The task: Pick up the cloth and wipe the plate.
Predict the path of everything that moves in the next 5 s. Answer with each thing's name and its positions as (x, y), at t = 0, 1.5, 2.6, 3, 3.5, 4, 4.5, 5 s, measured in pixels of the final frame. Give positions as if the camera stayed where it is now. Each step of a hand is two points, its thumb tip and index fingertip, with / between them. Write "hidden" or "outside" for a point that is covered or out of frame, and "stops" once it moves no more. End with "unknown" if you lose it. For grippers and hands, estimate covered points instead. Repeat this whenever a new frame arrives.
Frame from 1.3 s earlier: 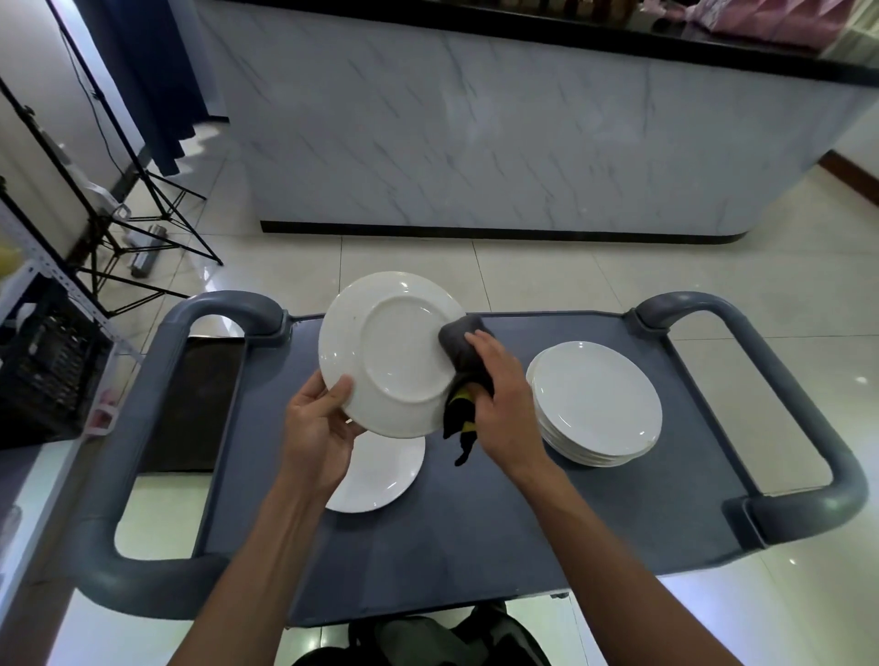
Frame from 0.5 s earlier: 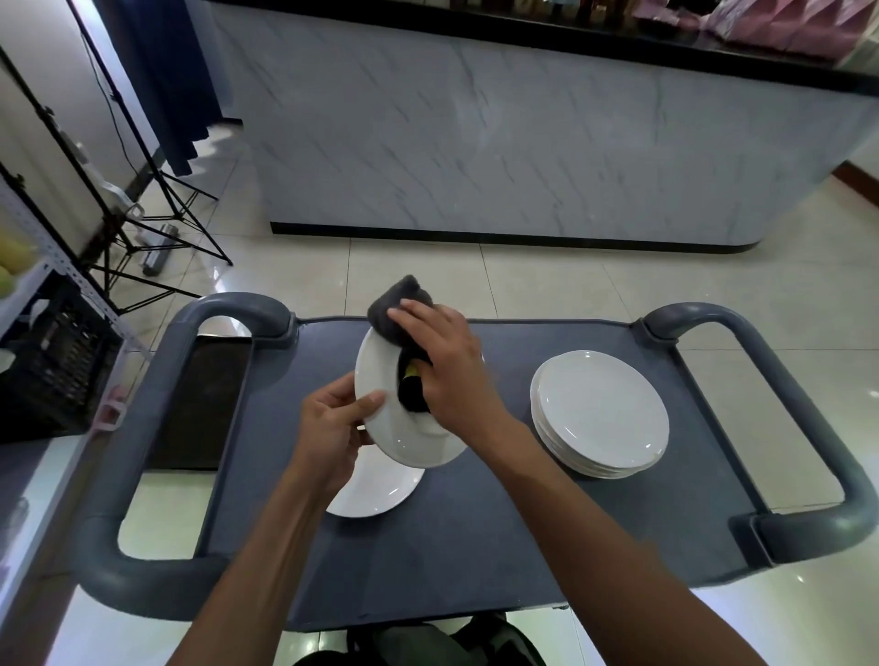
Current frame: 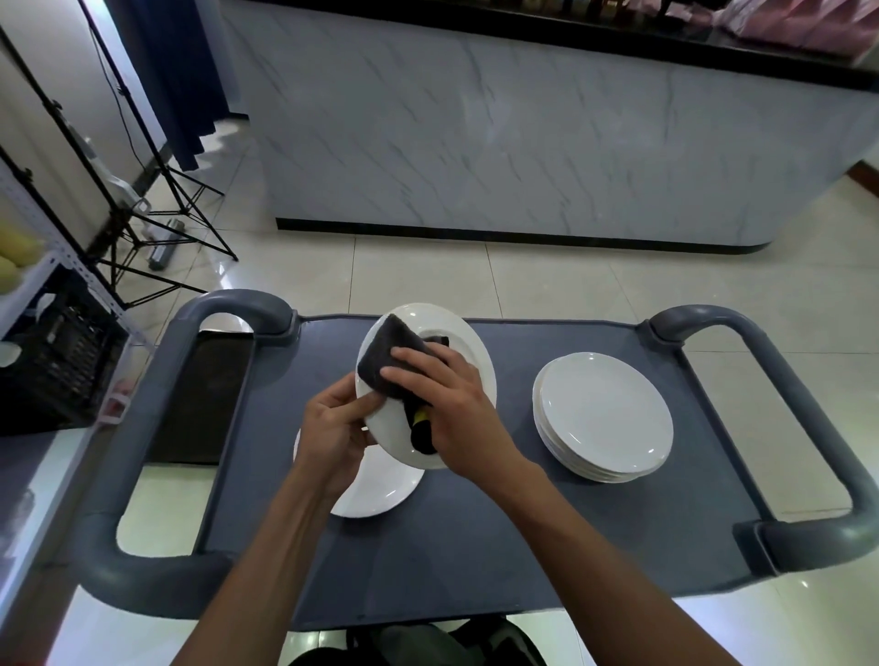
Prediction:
white round plate: (426, 386) (619, 366) (604, 407) stops
dark gray and yellow cloth: (404, 376) (707, 399) (703, 438) (689, 431) (592, 410) (415, 423) (343, 448) (345, 448)
left hand: (382, 394)/(390, 370) (600, 391)/(625, 381) (614, 479)/(636, 459) (640, 464)/(621, 472) (530, 444)/(522, 452) (350, 464)/(348, 455) (307, 468)/(299, 448) (314, 466)/(309, 451)
right hand: (426, 393)/(393, 366) (730, 399)/(718, 359) (719, 444)/(706, 407) (708, 440)/(692, 401) (614, 414)/(593, 374) (441, 429)/(407, 397) (369, 455)/(334, 429) (344, 458)/(343, 426)

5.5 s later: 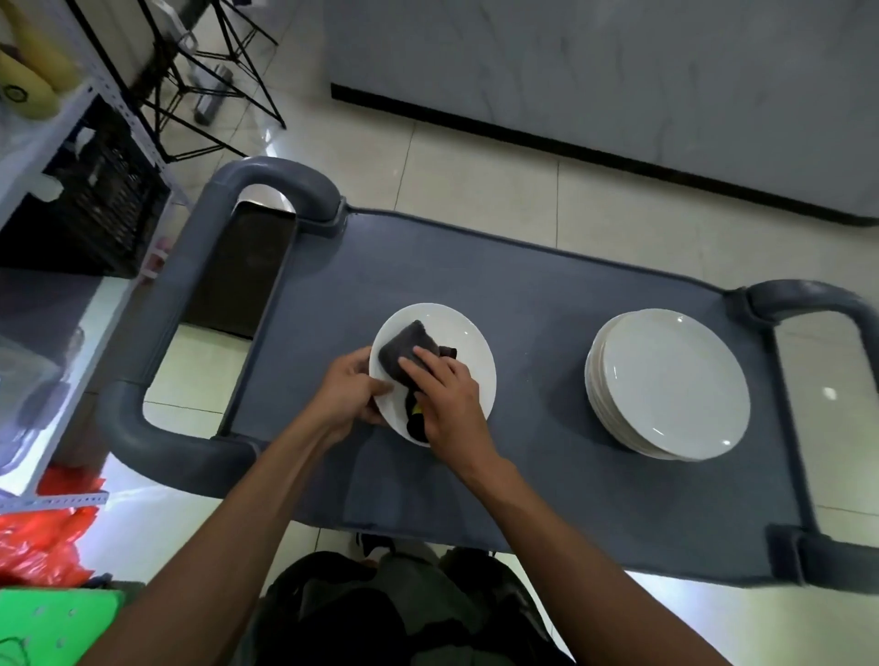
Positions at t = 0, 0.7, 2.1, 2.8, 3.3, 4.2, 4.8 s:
white round plate: (433, 373) (486, 320) (482, 312) (484, 327) (471, 299) (482, 263) (479, 294)
dark gray and yellow cloth: (415, 373) (518, 272) (542, 267) (441, 282) (541, 255) (542, 282) (560, 285)
left hand: (385, 390)/(403, 358) (431, 345)/(443, 305) (421, 339)/(433, 295) (425, 350)/(444, 303) (410, 325)/(419, 276) (422, 291)/(428, 243) (415, 307)/(431, 255)
right hand: (428, 398)/(407, 360) (525, 297)/(509, 250) (553, 305)/(540, 245) (442, 319)/(422, 260) (554, 284)/(542, 225) (544, 280)/(562, 236) (561, 257)/(603, 197)

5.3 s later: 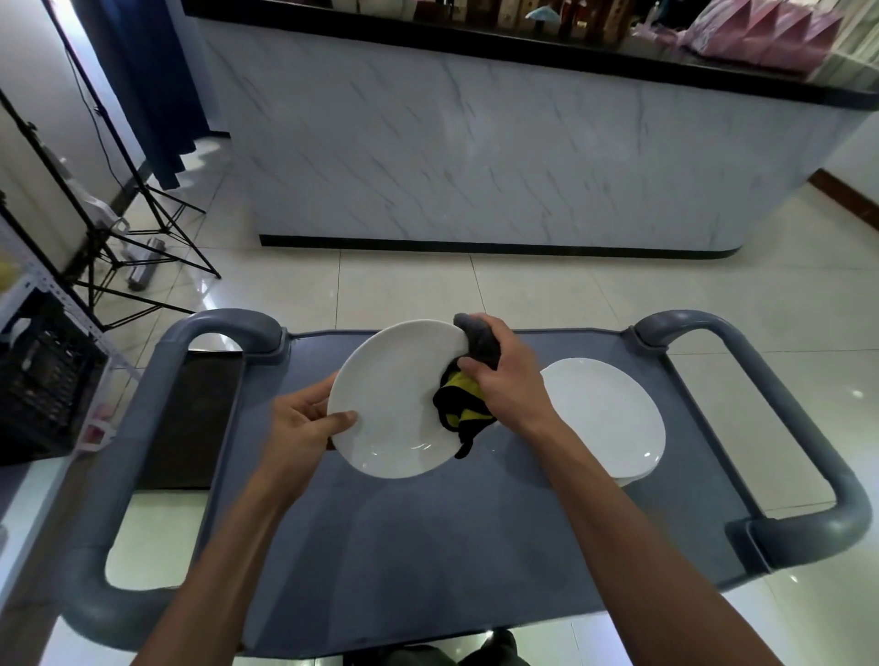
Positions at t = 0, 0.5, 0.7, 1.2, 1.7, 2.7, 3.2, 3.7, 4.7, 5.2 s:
white round plate: (405, 398) (424, 388) (429, 386) (416, 398) (410, 378) (408, 382) (374, 353) (363, 329) (382, 292) (375, 314)
dark gray and yellow cloth: (467, 380) (487, 373) (491, 372) (482, 386) (493, 399) (393, 370) (375, 314) (413, 306) (394, 330) (440, 340)
left hand: (355, 416)/(359, 371) (364, 426)/(375, 405) (352, 413)/(369, 425) (373, 413)/(397, 421) (356, 400)/(365, 382) (376, 395)/(372, 369) (349, 367)/(347, 343) (330, 350)/(330, 323) (345, 315)/(344, 292) (327, 339)/(332, 314)
right hand: (466, 366)/(461, 322) (484, 361)/(495, 321) (493, 361)/(503, 324) (496, 383)/(490, 357) (496, 411)/(488, 365) (395, 380)/(379, 340) (377, 308)/(363, 270) (408, 277)/(415, 246) (397, 336)/(398, 294) (450, 333)/(445, 296)

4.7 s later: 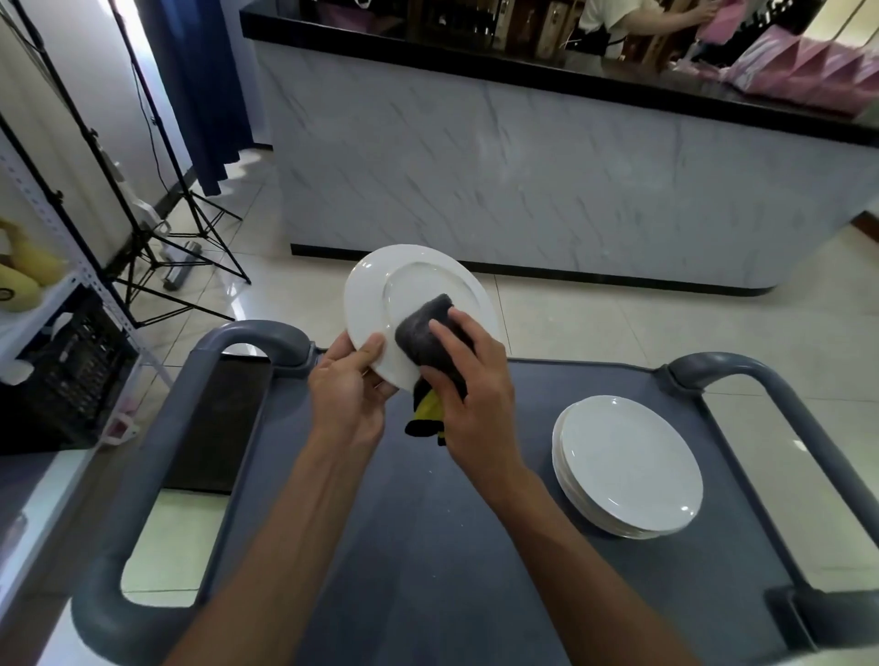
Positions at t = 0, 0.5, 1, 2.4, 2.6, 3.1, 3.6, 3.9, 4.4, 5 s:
white round plate: (420, 320) (411, 342) (437, 386) (618, 385) (636, 395) (647, 444) (632, 463) stops
dark gray and yellow cloth: (431, 360) (474, 372) (478, 359) (703, 392) (734, 418) (750, 453) (721, 480) (710, 487) (625, 489) (450, 499)
left hand: (381, 340)/(381, 316) (361, 363)/(367, 337) (398, 397)/(401, 369) (610, 399)/(624, 393) (634, 428)/(660, 421) (661, 491)/(684, 483) (646, 535)/(666, 522) (652, 535)/(672, 532) (617, 497)/(622, 484) (443, 513)/(441, 485)
right hand: (433, 366)/(438, 323) (485, 366)/(483, 327) (484, 334)/(482, 299) (727, 379)/(719, 346) (762, 405)/(758, 373) (775, 441)/(772, 406) (746, 469)/(739, 437) (734, 477)/(725, 444) (642, 464)/(636, 430) (451, 470)/(449, 444)

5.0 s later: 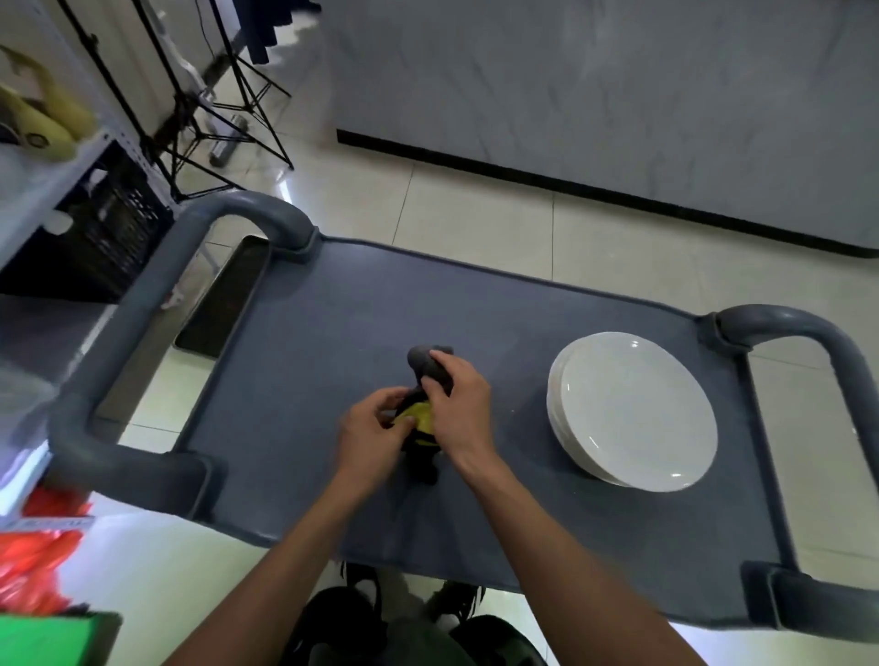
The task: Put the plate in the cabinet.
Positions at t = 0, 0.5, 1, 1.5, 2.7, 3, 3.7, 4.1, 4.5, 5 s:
white round plate: (637, 411) (637, 411) (637, 411) (625, 406) (628, 413) (633, 417) (670, 434) (753, 488) outside outside
dark gray and yellow cloth: (424, 408) (397, 401) (400, 400) (400, 400) (400, 400) (400, 400) (400, 400) (400, 400) hidden hidden
left hand: (412, 420)/(414, 392) (375, 400)/(382, 386) (461, 354)/(467, 344) (585, 388)/(593, 356) (596, 402)/(591, 363) (599, 404)/(591, 363) (629, 412)/(625, 351) (714, 449)/(730, 372) outside outside
right hand: (427, 380)/(431, 354) (401, 376)/(407, 354) (524, 360)/(530, 338) (665, 426)/(689, 397) (679, 430)/(702, 398) (687, 434)/(713, 401) (728, 453)/(784, 422) (825, 527)/outside outside outside

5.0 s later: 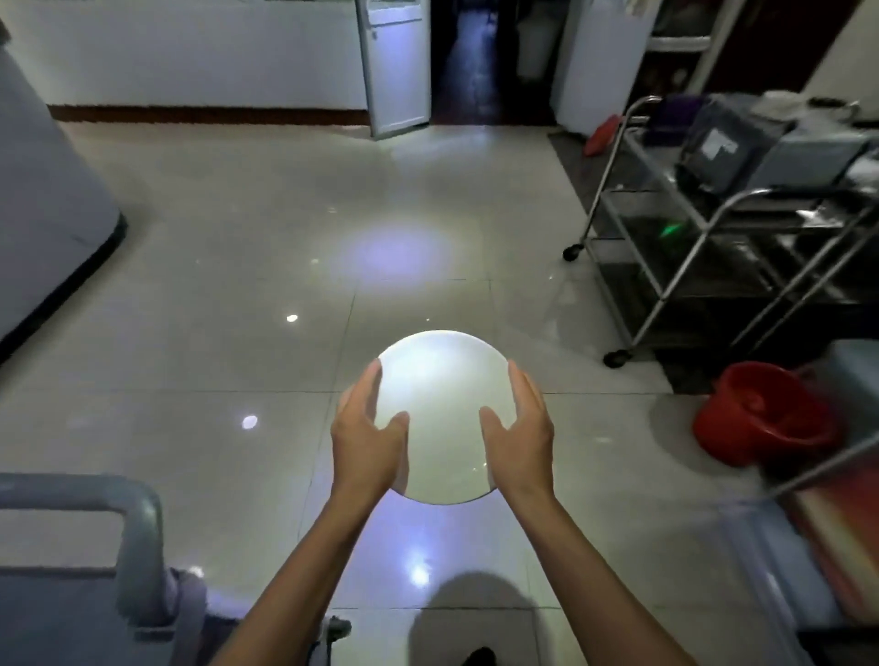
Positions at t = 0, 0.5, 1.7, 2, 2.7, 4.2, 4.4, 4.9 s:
white round plate: (442, 416) (624, 369) outside outside outside hidden hidden hidden
left hand: (398, 417)/(377, 360) (584, 356)/(580, 311) outside outside outside unknown
right hand: (491, 410)/(516, 363) (663, 385)/(701, 357) outside outside unknown

